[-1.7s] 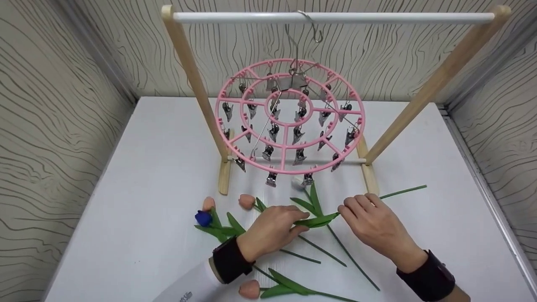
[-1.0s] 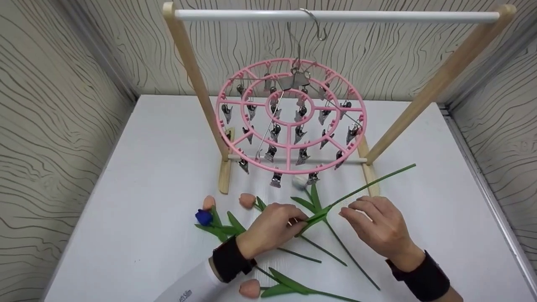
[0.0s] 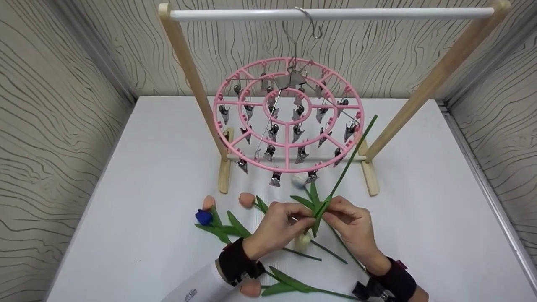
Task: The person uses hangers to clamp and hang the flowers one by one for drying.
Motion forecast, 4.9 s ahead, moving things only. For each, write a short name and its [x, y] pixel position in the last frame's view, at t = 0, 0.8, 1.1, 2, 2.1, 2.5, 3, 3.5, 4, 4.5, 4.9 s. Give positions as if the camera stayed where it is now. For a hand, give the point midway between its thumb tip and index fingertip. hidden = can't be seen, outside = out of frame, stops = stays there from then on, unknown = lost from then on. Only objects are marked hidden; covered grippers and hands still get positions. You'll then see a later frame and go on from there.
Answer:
cream white tulip: [328, 201] [333, 203] [332, 205] [312, 206] [307, 207] [295, 205] [293, 201] [292, 199] [288, 195] [286, 192] [282, 188]
left hand: [323, 226] [306, 219] [289, 210] [285, 189] [285, 189] [289, 189] [289, 190] [289, 190] [291, 190] [290, 187] [287, 184]
right hand: [328, 218] [332, 219] [331, 221] [310, 225] [305, 225] [296, 220] [294, 218] [293, 216] [291, 210] stops

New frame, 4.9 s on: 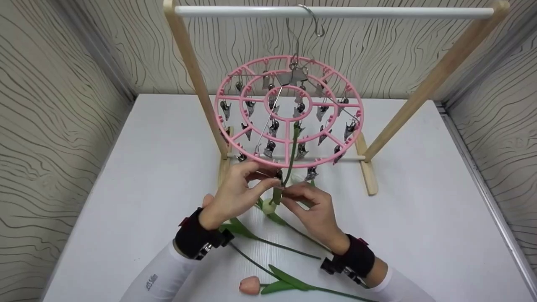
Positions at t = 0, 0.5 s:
right hand: [290, 204] [303, 206]

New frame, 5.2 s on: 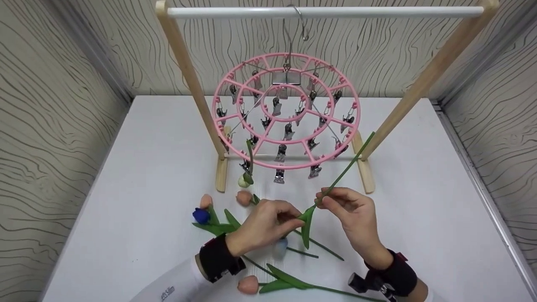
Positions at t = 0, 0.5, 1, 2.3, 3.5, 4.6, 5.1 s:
light blue tulip: [314, 207] [322, 202] [323, 206] [317, 202] [295, 197] [289, 197] [285, 197]
left hand: [310, 229] [308, 233] [312, 239] [304, 229] [285, 187] stops
right hand: [330, 204] [338, 196] [336, 201] [316, 218] [299, 213] [294, 212] [290, 210]

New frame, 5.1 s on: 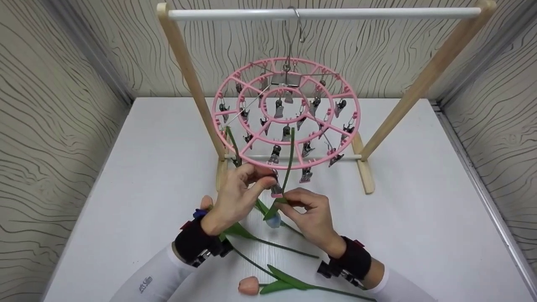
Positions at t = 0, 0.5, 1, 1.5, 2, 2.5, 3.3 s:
light blue tulip: [282, 196] [281, 195] [280, 191] [270, 183] [264, 181] [259, 179] [257, 176]
left hand: [282, 185] [282, 184] [280, 180] [272, 179] [270, 181] [263, 178] [258, 208]
right hand: [285, 209] [283, 209] [284, 205] [293, 207] [299, 221] [318, 242] [322, 247]

